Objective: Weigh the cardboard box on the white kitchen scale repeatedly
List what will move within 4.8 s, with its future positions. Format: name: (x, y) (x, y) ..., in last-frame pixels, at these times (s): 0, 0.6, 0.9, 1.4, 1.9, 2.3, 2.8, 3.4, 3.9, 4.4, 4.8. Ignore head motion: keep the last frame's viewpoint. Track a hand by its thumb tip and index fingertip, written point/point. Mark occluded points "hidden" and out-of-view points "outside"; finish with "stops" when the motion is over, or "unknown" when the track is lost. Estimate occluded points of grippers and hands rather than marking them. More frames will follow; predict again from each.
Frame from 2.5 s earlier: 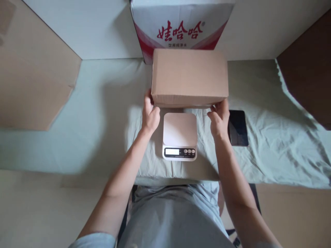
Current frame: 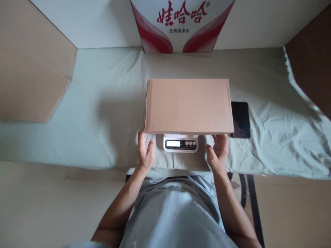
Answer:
small brown cardboard box: (189, 106) (189, 106) (189, 106) (197, 63) (186, 76) (186, 76) (186, 76) (195, 86) (189, 106) stops
left hand: (151, 139)/(148, 128) (151, 140)/(149, 129) (149, 141)/(148, 131) (157, 113)/(147, 96) (157, 101)/(153, 92) (153, 104)/(148, 95) (157, 106)/(153, 96) (151, 130)/(149, 114) (151, 143)/(145, 130) (148, 144)/(144, 131) (144, 139)/(134, 125)
right hand: (207, 145)/(216, 132) (208, 144)/(210, 135) (210, 142)/(217, 132) (214, 118)/(230, 95) (202, 109)/(210, 90) (205, 110)/(214, 95) (203, 114)/(209, 94) (213, 133)/(223, 115) (208, 146)/(217, 132) (209, 146)/(210, 136) (215, 144)/(227, 129)

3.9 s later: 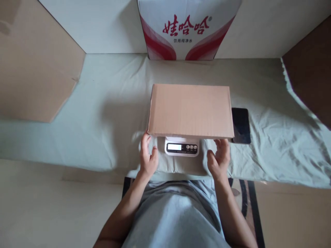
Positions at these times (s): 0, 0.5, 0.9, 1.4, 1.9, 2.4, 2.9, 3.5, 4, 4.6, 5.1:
small brown cardboard box: (191, 111) (191, 111) (191, 111) (198, 83) (190, 81) (191, 76) (191, 76) (191, 76) (191, 76) (190, 80) (194, 68)
left hand: (153, 146)/(148, 132) (150, 146)/(146, 133) (146, 141)/(137, 127) (152, 121)/(146, 96) (160, 94)/(157, 83) (148, 98)/(147, 91) (153, 104)/(154, 95) (154, 105)/(154, 94) (154, 102)/(155, 94) (157, 107)/(156, 94) (158, 102)/(158, 89)
right hand: (209, 151)/(218, 137) (210, 151)/(211, 140) (216, 148)/(227, 134) (227, 130)/(245, 104) (212, 106)/(221, 89) (210, 112)/(213, 101) (209, 115)/(212, 102) (208, 114)/(211, 103) (207, 110)/(212, 100) (208, 109)/(212, 94) (211, 105)/(215, 95)

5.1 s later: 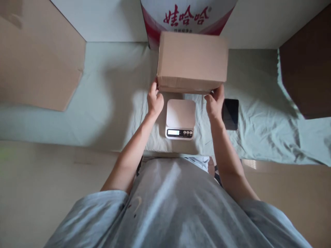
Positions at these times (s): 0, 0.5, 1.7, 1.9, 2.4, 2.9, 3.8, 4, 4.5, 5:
small brown cardboard box: (192, 62) (191, 96) (189, 96) (190, 96) (192, 75) (188, 72) (188, 72) (190, 69) (191, 89) (189, 100)
left hand: (160, 93)/(159, 80) (157, 127)/(158, 120) (150, 125)/(148, 114) (156, 124)/(151, 110) (160, 83)/(160, 74) (158, 82)/(158, 76) (156, 90)/(155, 84) (156, 78)/(159, 77) (153, 118)/(155, 108) (152, 123)/(152, 112)
right hand: (206, 96)/(210, 86) (204, 128)/(209, 121) (208, 129)/(211, 120) (213, 128)/(217, 115) unknown

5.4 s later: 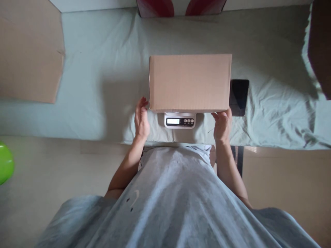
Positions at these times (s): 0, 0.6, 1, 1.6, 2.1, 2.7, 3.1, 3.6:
small brown cardboard box: (190, 83) (191, 78) (195, 32) (188, 49) (188, 49) (195, 33) (191, 77) (189, 81)
left hand: (143, 108)/(145, 97) (148, 106)/(150, 95) (143, 61)/(148, 51) (148, 81)/(149, 71) (147, 81)/(151, 73) (140, 66)/(151, 57) (138, 107)/(149, 94) (140, 108)/(142, 92)
right hand: (223, 114)/(222, 101) (227, 112)/(222, 97) (231, 66)/(226, 55) (220, 81)/(220, 72) (220, 82)/(219, 72) (234, 68)/(229, 52) (227, 116)/(222, 96) (231, 114)/(227, 96)

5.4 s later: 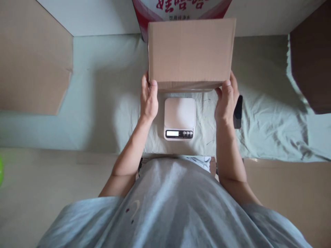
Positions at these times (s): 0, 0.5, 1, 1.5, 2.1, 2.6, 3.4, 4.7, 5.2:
small brown cardboard box: (190, 55) (185, 72) (185, 72) (184, 70) (190, 92) (187, 101) (187, 100) (186, 71) (186, 71)
left hand: (154, 82)/(152, 69) (153, 89)/(150, 82) (149, 97)/(152, 94) unknown
right hand: (227, 82)/(226, 67) (219, 90)/(216, 83) (212, 100)/(210, 95) (213, 86)/(208, 78) (223, 126)/(222, 110) (222, 130)/(218, 116) (227, 126)/(219, 115) (220, 90)/(213, 82) (216, 99)/(210, 94)

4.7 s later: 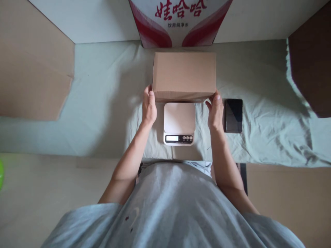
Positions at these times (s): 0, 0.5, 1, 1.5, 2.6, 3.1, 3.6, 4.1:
small brown cardboard box: (185, 76) (184, 76) (184, 74) (188, 96) (185, 105) (185, 106) (191, 66) (185, 78)
left hand: (151, 92)/(152, 86) (150, 103)/(154, 100) (150, 88)/(155, 85) (143, 124)/(150, 113) (134, 127)/(139, 115) (143, 130)/(142, 116) (145, 94)/(146, 80) (151, 91)/(152, 84)
right hand: (219, 96)/(211, 88) (216, 104)/(209, 99) (216, 92)/(210, 81) (228, 130)/(220, 110) (231, 135)/(225, 116) (229, 133)/(221, 119) unknown

